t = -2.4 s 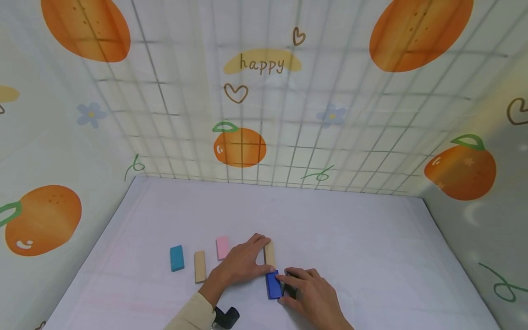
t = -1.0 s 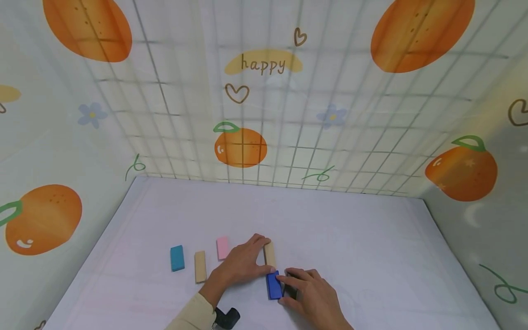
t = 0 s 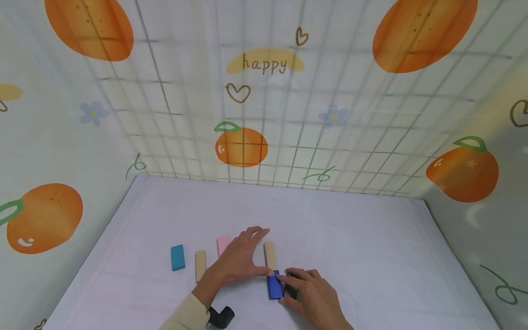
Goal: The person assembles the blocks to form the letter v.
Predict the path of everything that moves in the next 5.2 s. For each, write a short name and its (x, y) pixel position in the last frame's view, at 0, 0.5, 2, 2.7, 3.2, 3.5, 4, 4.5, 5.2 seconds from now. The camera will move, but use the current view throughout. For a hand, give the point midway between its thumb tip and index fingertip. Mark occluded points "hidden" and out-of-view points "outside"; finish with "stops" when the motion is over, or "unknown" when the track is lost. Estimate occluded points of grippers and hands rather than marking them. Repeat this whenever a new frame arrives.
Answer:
pink block: (223, 244) (223, 244) (223, 244) (223, 244) (223, 244) (224, 248) (224, 247) (227, 245) (239, 238)
left hand: (288, 246) (281, 244) (249, 239) (246, 242) (244, 244) (243, 243) (244, 243) (245, 242) (257, 234)

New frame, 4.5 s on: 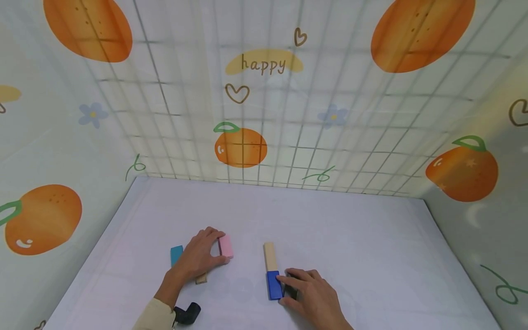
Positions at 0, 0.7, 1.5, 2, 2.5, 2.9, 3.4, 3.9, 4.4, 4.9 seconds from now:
pink block: (226, 246) (238, 238) (256, 232) (266, 230) stops
left hand: (245, 243) (257, 235) (275, 230) (284, 227) stops

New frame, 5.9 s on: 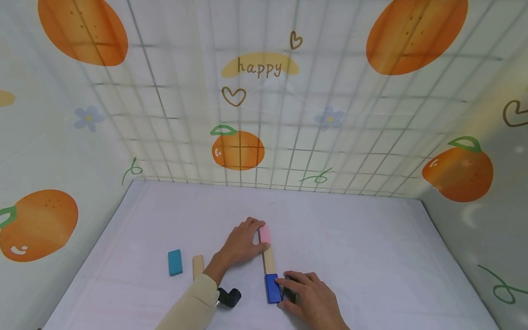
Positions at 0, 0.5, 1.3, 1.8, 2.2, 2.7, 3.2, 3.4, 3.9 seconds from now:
left hand: (283, 230) (282, 231) (273, 235) (257, 246) (244, 258) (231, 263) (224, 264) (222, 265) (220, 266)
right hand: (293, 288) (296, 284) (305, 291) stops

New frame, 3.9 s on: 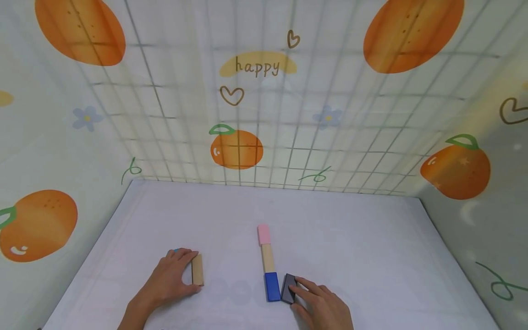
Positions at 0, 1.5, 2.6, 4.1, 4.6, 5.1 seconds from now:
plain wooden block: (197, 270) (235, 253) (245, 250) (273, 247) (283, 246) (290, 247)
left hand: (219, 265) (255, 248) (264, 246) (292, 242) (301, 242) (308, 242)

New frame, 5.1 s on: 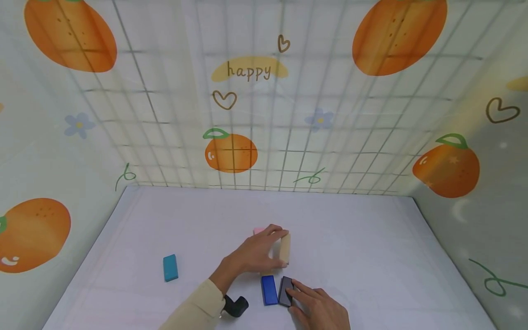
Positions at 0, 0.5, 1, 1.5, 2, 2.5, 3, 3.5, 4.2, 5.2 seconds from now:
plain wooden block: (285, 248) (292, 251) (293, 256) (293, 260) (291, 261) stops
left hand: (304, 244) (310, 246) (312, 250) (313, 254) (311, 254) (310, 256) (308, 257) (309, 257) (310, 257) (307, 251)

